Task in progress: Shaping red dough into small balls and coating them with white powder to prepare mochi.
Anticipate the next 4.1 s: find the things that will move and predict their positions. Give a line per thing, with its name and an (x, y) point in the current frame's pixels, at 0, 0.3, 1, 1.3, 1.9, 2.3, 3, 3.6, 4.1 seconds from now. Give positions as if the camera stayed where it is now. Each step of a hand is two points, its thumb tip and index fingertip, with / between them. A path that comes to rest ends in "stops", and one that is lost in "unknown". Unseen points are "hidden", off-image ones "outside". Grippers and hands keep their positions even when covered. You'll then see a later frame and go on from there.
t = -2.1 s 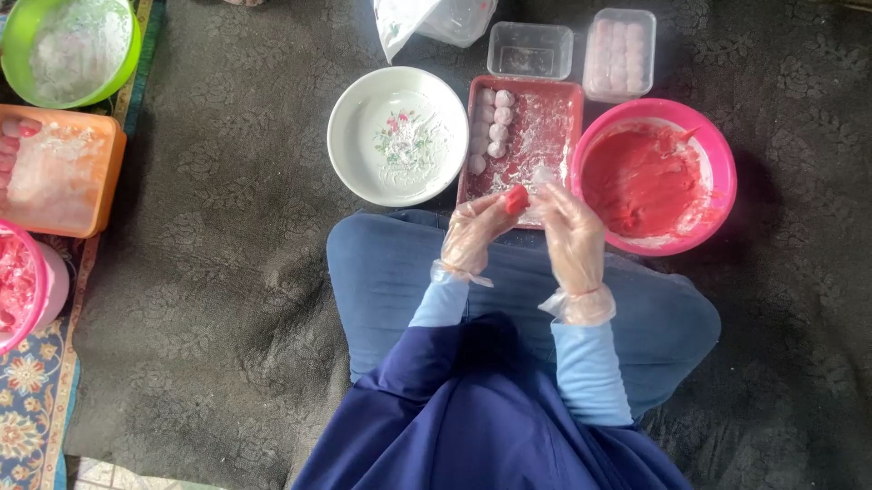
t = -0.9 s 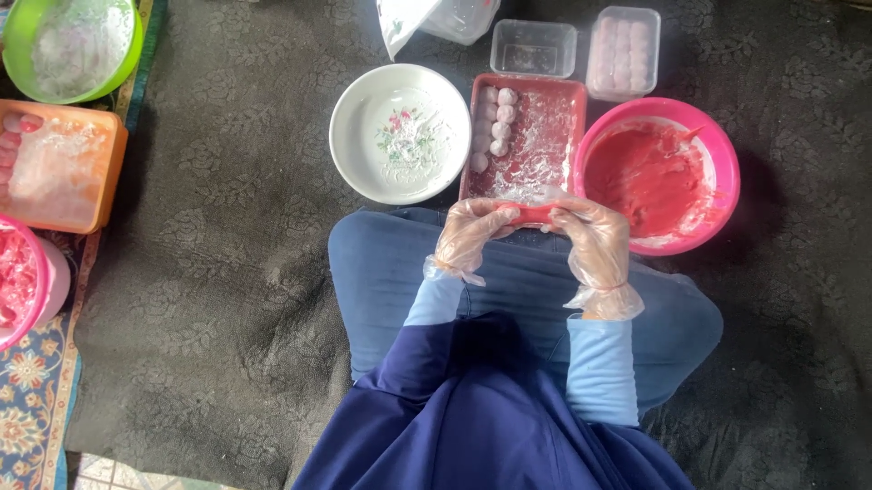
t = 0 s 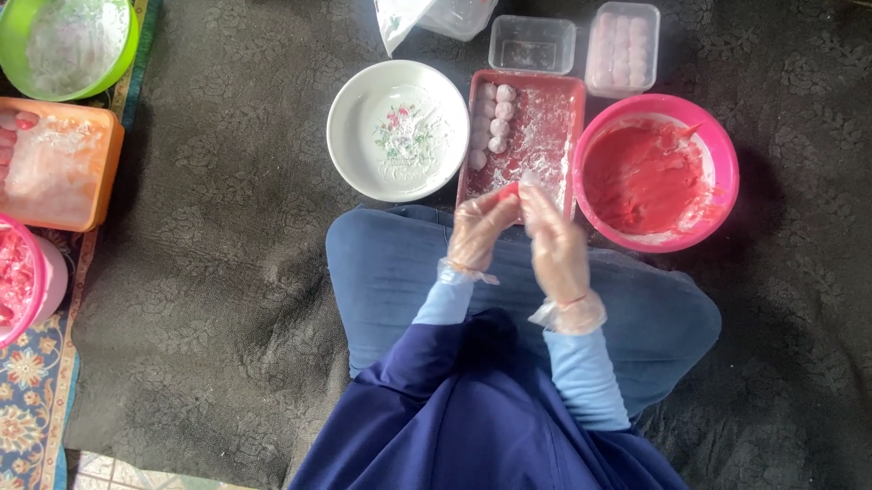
small red dough ball: (510, 193) (516, 203) (530, 214) (537, 213) (536, 202) (517, 201) (531, 213) (540, 210) (542, 207)
left hand: (523, 198)/(520, 185) (521, 215)/(523, 197) (524, 216)/(518, 206) (521, 211)/(515, 204) (522, 203)/(515, 194) (519, 204)/(515, 194) (527, 215)/(521, 209) (517, 205)/(512, 200) (506, 199)/(501, 195)
right hand: (531, 219)/(523, 179) (510, 215)/(516, 190) (540, 215)/(547, 204) (556, 210)/(566, 200) (550, 206)/(555, 188) (537, 214)/(552, 174) (526, 223)/(532, 209) (561, 210)/(570, 202) (569, 206)/(578, 197)

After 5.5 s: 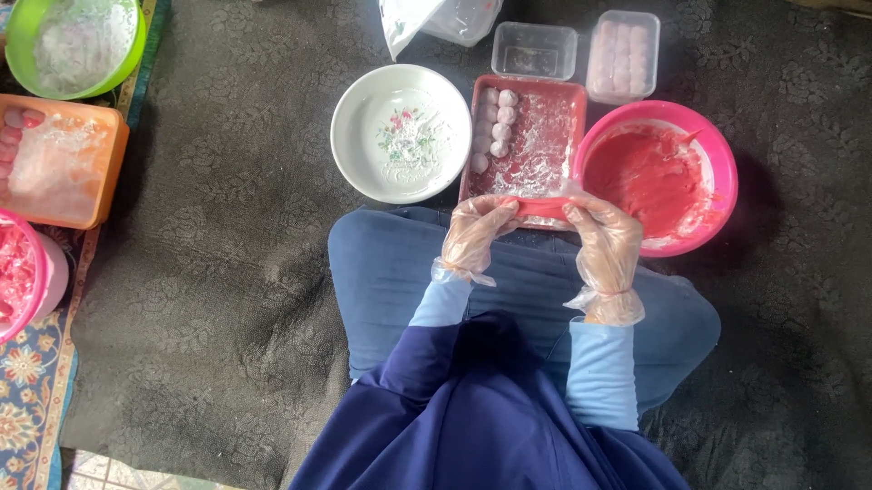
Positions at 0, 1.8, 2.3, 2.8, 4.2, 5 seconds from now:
small red dough ball: (542, 207) (492, 229) (507, 202) (490, 225) (519, 202) (492, 214)
left hand: (517, 203)/(513, 202) (470, 201)/(502, 190) (466, 196)/(520, 178) (469, 194)/(517, 177) (444, 207)/(516, 180) (458, 210)/(492, 166)
right hand: (567, 209)/(572, 198) (483, 253)/(499, 211) (493, 229)/(517, 171) (471, 283)/(485, 223) (517, 193)/(536, 149) (478, 218)/(499, 158)

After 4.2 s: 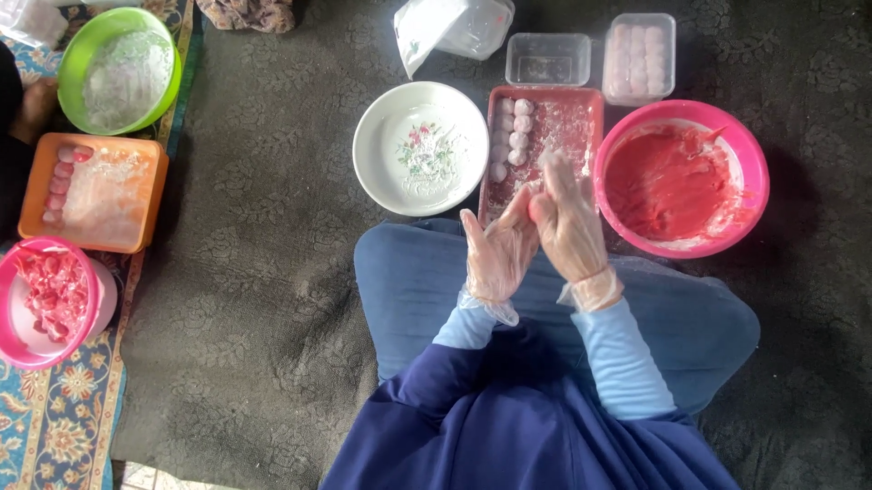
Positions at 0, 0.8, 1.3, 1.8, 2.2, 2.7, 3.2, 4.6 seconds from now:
small red dough ball: (531, 208) (505, 220) (499, 242) (504, 240) (508, 239) (509, 238) (509, 237) (504, 246)
left hand: (457, 216)/(529, 186) (470, 218)/(502, 174) (460, 209)/(506, 185) (469, 215)/(499, 184) (457, 203)/(510, 187) (464, 222)/(493, 187) (459, 209)/(509, 187) (467, 201)/(524, 187)
right hand: (529, 199)/(545, 156) (491, 225)/(509, 166) (485, 302)/(499, 230) (484, 255)/(491, 182) (494, 290)/(515, 217) (471, 276)/(486, 199) (496, 280)/(518, 207) (536, 304)/(533, 225)

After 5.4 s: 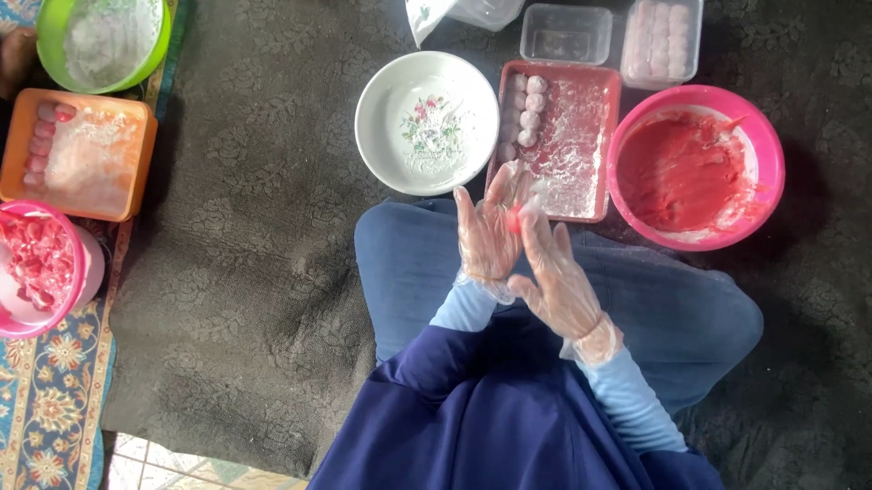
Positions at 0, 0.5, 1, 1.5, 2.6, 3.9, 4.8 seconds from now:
small red dough ball: (515, 218) (535, 220) (514, 184) (445, 134) (432, 125) hidden (422, 131)
left hand: (454, 190)/(506, 168) (468, 193)/(519, 164) (356, 152)/(392, 130) (336, 154)/(375, 146) (426, 132)/(425, 126) (428, 126)/(424, 127) (438, 135)/(435, 135)
right hand: (508, 282)/(525, 215) (520, 241)/(536, 208) (524, 179)/(517, 175) (452, 127)/(452, 128) (566, 182)/(562, 171) (550, 183)/(545, 170) (544, 184)/(540, 171)

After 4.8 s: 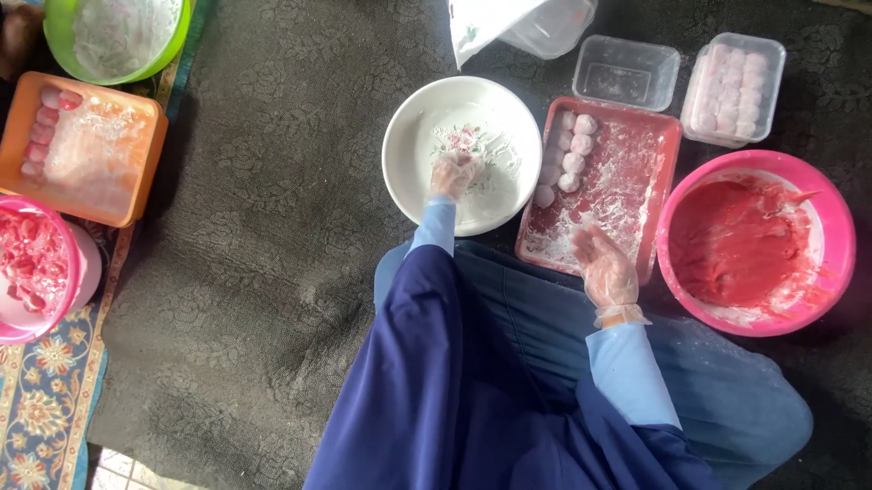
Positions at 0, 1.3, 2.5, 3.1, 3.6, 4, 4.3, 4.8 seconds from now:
small red dough ball: (463, 159) (469, 159) hidden hidden (467, 190) (482, 193) (494, 195) hidden
left hand: (480, 164)/(475, 161) (429, 155)/(433, 162) (434, 157)/(433, 169) (436, 162)/(433, 159) stops
right hand: (596, 242)/(593, 226) (492, 186)/(479, 170) (479, 193)/(479, 164) (477, 188)/(482, 159) (490, 213)/(476, 193) (481, 184)/(472, 172) (506, 197)/(504, 192) (478, 195)/(475, 185)

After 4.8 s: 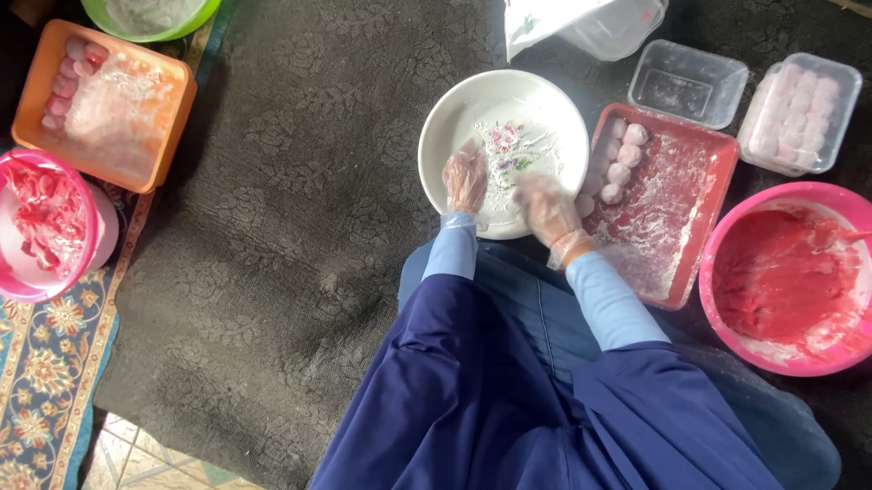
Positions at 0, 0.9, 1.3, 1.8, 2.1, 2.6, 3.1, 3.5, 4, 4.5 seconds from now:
small red dough ball: hidden hidden hidden hidden hidden (609, 194) (602, 212) (606, 202) stops
left hand: (481, 155)/(476, 145) (483, 154)/(479, 144) (485, 154)/(481, 144) (484, 154)/(481, 146) (484, 154)/(481, 145) (483, 153)/(480, 145) (483, 153)/(480, 146) (480, 152)/(477, 159) (456, 164)/(455, 166) (426, 173)/(420, 167)
right hand: (518, 194)/(515, 183) (535, 193)/(535, 190) (530, 194)/(532, 191) (532, 199)/(530, 193) (532, 197)/(532, 197) (598, 195)/(608, 192) (594, 216)/(609, 208) (618, 230)/(632, 224) (652, 237)/(655, 224) (635, 230)/(647, 227)

